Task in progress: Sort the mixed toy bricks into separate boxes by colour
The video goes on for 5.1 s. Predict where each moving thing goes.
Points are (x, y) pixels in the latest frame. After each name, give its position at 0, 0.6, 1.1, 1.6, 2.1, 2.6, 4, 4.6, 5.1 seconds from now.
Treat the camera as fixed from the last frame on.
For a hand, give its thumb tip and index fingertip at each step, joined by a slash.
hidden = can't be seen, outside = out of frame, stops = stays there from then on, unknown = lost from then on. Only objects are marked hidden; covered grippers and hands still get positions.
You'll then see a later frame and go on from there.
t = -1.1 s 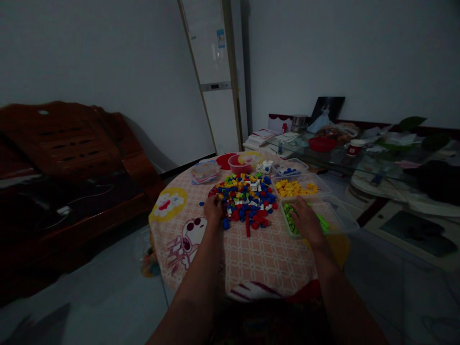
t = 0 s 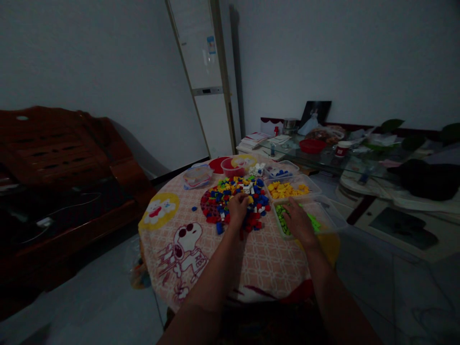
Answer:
left hand: (246, 199)/(248, 196) (233, 201)/(236, 196) (222, 205)/(223, 203) (220, 202)/(221, 201) (258, 195)/(260, 195) (243, 194)/(246, 186) (256, 194)/(258, 194) (251, 198)/(255, 192) (246, 201)/(246, 195)

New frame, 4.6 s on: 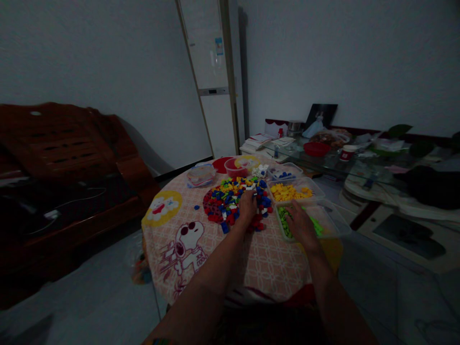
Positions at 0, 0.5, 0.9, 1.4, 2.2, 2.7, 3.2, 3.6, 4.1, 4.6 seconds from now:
left hand: (253, 199)/(257, 193) (248, 201)/(248, 196) (248, 203)/(249, 196) (249, 196)/(248, 191) (252, 200)/(256, 194) (253, 202)/(253, 197) (253, 199)/(253, 197) (272, 195)/(276, 186) (265, 224)/(263, 212) (257, 208)/(260, 208)

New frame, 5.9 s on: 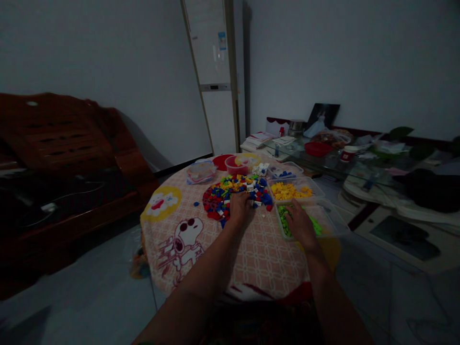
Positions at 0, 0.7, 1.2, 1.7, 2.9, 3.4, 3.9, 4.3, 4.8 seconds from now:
left hand: (249, 201)/(252, 197) (244, 196)/(246, 194) (249, 190)/(250, 193) (270, 196)/(274, 184) (224, 207)/(224, 205) (226, 200)/(229, 197) (278, 214)/(285, 210) (227, 196)/(230, 191) (246, 205)/(252, 203)

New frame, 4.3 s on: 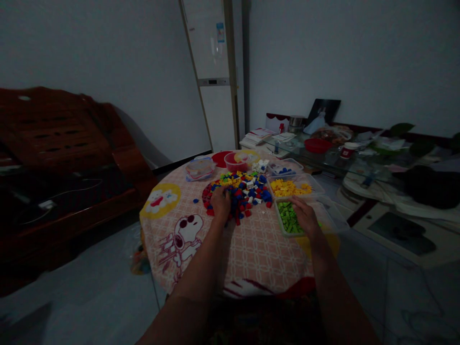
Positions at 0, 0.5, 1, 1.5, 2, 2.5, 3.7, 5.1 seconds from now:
left hand: (226, 193)/(230, 188) (246, 202)/(252, 200) (229, 199)/(233, 196) (226, 199)/(228, 195) (262, 199)/(266, 196) (277, 212)/(279, 203) (275, 211)/(280, 206) (269, 210)/(269, 217)

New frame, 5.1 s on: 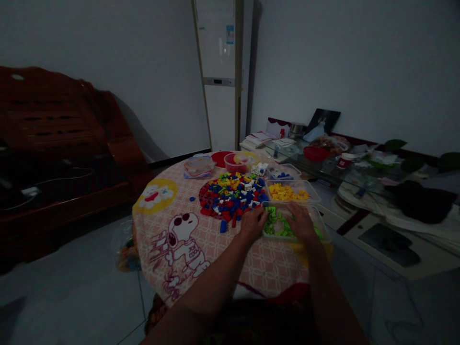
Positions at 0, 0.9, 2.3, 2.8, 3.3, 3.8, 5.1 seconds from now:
left hand: (265, 213)/(265, 220) (237, 200)/(237, 195) (243, 198)/(246, 192) (224, 198)/(223, 191) (222, 198)/(224, 194) (239, 194)/(241, 193) (228, 201)/(227, 194)

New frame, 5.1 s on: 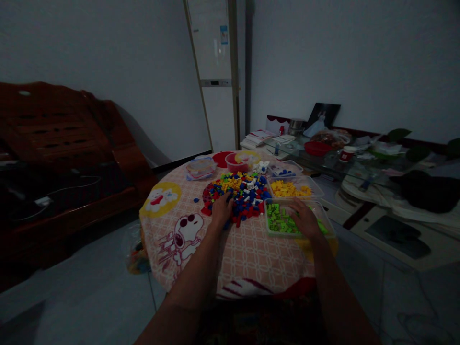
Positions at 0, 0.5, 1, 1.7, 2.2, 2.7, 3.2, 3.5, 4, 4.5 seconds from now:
left hand: (232, 200)/(230, 193) (213, 201)/(213, 198) (218, 196)/(218, 192) (229, 196)/(230, 191) (210, 195)/(213, 192) (211, 195)/(211, 194) (237, 198)/(240, 195) (271, 216)/(276, 213) (222, 195)/(224, 194) (220, 195)/(219, 195)

